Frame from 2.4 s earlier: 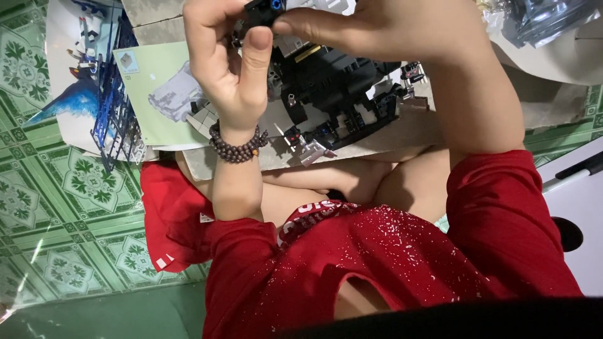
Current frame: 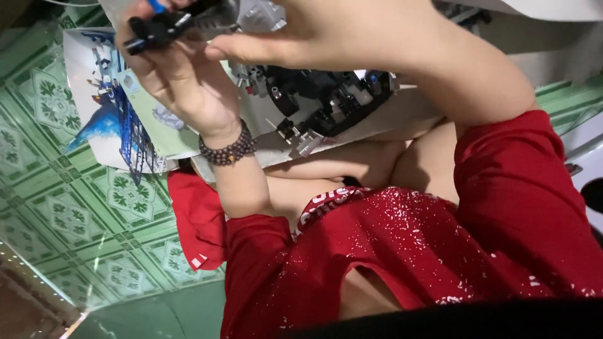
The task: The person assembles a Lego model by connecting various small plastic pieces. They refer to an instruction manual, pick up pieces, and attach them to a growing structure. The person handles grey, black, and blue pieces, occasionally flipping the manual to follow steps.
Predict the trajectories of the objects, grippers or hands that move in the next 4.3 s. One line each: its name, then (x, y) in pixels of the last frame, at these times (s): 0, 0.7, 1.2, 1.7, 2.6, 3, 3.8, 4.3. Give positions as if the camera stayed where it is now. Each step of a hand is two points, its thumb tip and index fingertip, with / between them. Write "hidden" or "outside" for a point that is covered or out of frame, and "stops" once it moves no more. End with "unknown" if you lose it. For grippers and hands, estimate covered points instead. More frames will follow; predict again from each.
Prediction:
silver curved Lego panel with black block and blue pins: (203, 19) (308, 119) (350, 147) (363, 153) (372, 145) (374, 143) (373, 143) (376, 138)
left hand: (173, 55)/(135, 25) (283, 119)/(272, 93) (329, 156)/(325, 140) (345, 169)/(329, 150) (342, 169)/(331, 146) (344, 168)/(331, 145) (342, 166)/(328, 141) (261, 142)/(231, 132)

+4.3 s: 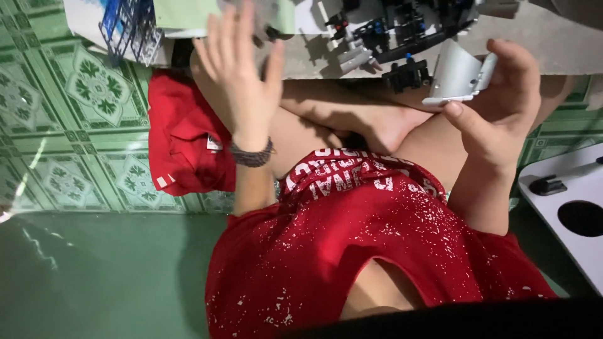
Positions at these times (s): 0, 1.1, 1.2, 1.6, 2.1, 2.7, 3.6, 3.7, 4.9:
silver curved Lego panel with black block and blue pins: (445, 75) (449, 60) (453, 54) (453, 55) (446, 63) (448, 61) (435, 97) (422, 87) (458, 80)
instruction manual with light green cover: (203, 14) outside outside outside (230, 6) (230, 2) (318, 6) (318, 3) outside
left hand: (281, 40)/(248, 7) (230, 1)/outside outside outside outside (229, 1)/outside (390, 35)/(376, 12) (380, 40)/(374, 9) (418, 52)/(433, 17)
right hand: (448, 108)/(499, 49) (447, 95)/(501, 31) (447, 93)/(504, 28) (449, 91)/(504, 26) (449, 96)/(499, 35) (449, 97)/(499, 36) (447, 77)/(457, 48) (427, 68)/(447, 9) (462, 8)/outside

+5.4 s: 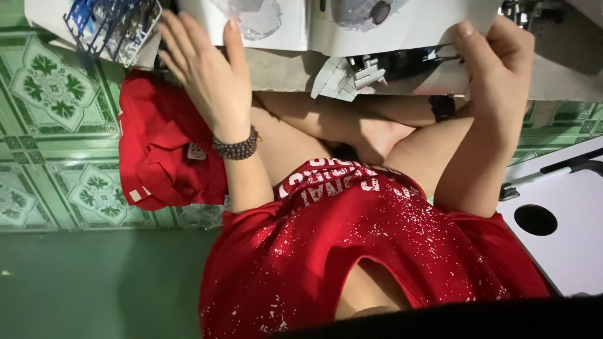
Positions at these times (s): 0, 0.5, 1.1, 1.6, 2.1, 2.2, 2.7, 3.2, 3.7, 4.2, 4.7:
silver curved Lego panel with black block and blue pins: (445, 104) (448, 85) (439, 89) (453, 52) (465, 61) (470, 63) (466, 79) (471, 84) (454, 92) (445, 99) (448, 94)
instruction manual with light green cover: (311, 24) (305, 25) (308, 28) (308, 27) outside outside outside outside (308, 5) (314, 26) (322, 23)
left hand: (233, 21)/(180, 8) (404, 60)/(418, 23) (396, 82)/(412, 43) (388, 74)/(401, 45) (372, 61)/(381, 44) (368, 61)/(376, 41) (301, 42)/(289, 1) (363, 45)/outside (404, 27)/outside (410, 36)/outside (267, 36)/(272, 14)
right hand: (464, 30)/(456, 39) (492, 31)/(459, 21) (456, 31)/outside outside outside outside (489, 10)/outside (488, 20)/(484, 3) (459, 41)/(465, 24) (450, 47)/(458, 42) (452, 44)/(465, 52)

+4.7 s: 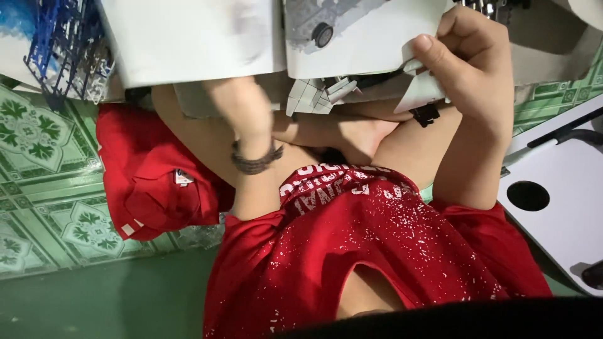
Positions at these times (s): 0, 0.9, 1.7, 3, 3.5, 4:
silver curved Lego panel with black block and blue pins: (422, 94) (439, 92) (434, 92) (414, 102) (433, 103) (423, 111)
instruction manual with light green cover: (283, 38) (278, 47) (274, 44) (209, 18) outside (176, 37)
left hand: (230, 57)/(231, 34) (151, 75)/(149, 39) (149, 73)/(151, 35) (245, 50)/(238, 21) (213, 13)/outside (265, 30)/outside
right hand: (419, 43)/(434, 49) (442, 35)/(449, 36) (432, 38)/(438, 40) (411, 49)/(400, 47) (463, 38)/(420, 54) (446, 56)/(413, 66)

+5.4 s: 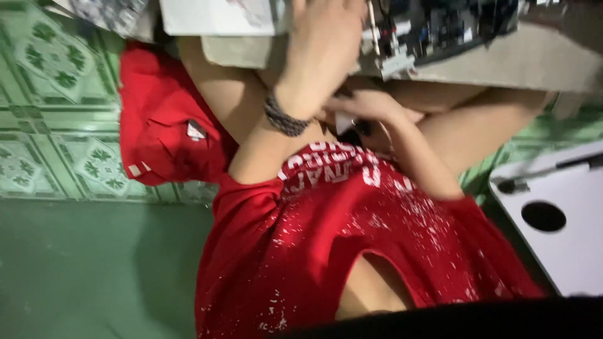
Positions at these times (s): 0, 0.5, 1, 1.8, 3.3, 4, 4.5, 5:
silver curved Lego panel with black block and blue pins: (349, 121) (350, 92) (361, 134) (419, 116) (418, 79) (398, 44) (408, 46) (383, 44)
grey tiled Lego wedge panel: hidden hidden hidden (368, 87) hidden (478, 77) (443, 89) (456, 73)
right hand: (333, 104)/(343, 110) (342, 90)/(342, 89) (344, 114)/(342, 111) (433, 51)/(410, 44) (442, 73)/(418, 58) (522, 77)/(504, 52) (462, 90)/(460, 68) (477, 81)/(490, 49)

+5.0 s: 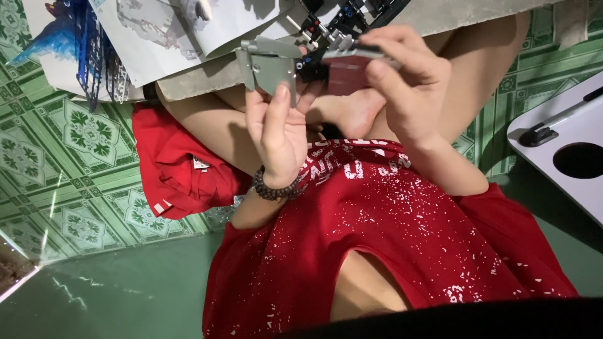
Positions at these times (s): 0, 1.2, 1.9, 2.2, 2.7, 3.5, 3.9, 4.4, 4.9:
silver curved Lego panel with black block and blue pins: (278, 66) (196, 59) (228, 76) (232, 76) (236, 85) (263, 117) (294, 159) (302, 161) (305, 146)
grey tiled Lego wedge panel: (353, 68) (314, 67) (275, 61) (279, 58) (281, 68) (315, 99) (334, 150) (336, 156) (333, 136)
left hand: (288, 93)/(276, 63) (207, 80)/(198, 70) (245, 85)/(201, 59) (244, 85)/(203, 60) (253, 92)/(223, 73) (282, 125)/(249, 120) (296, 167)/(283, 150) (290, 174)/(305, 163) (321, 160)/(312, 125)
right hand: (369, 70)/(365, 42) (327, 78)/(326, 38) (286, 73)/(293, 28) (289, 72)/(298, 25) (291, 84)/(302, 47) (316, 106)/(330, 77) (336, 128)/(351, 123) (335, 132)/(327, 137) (334, 130)/(322, 122)

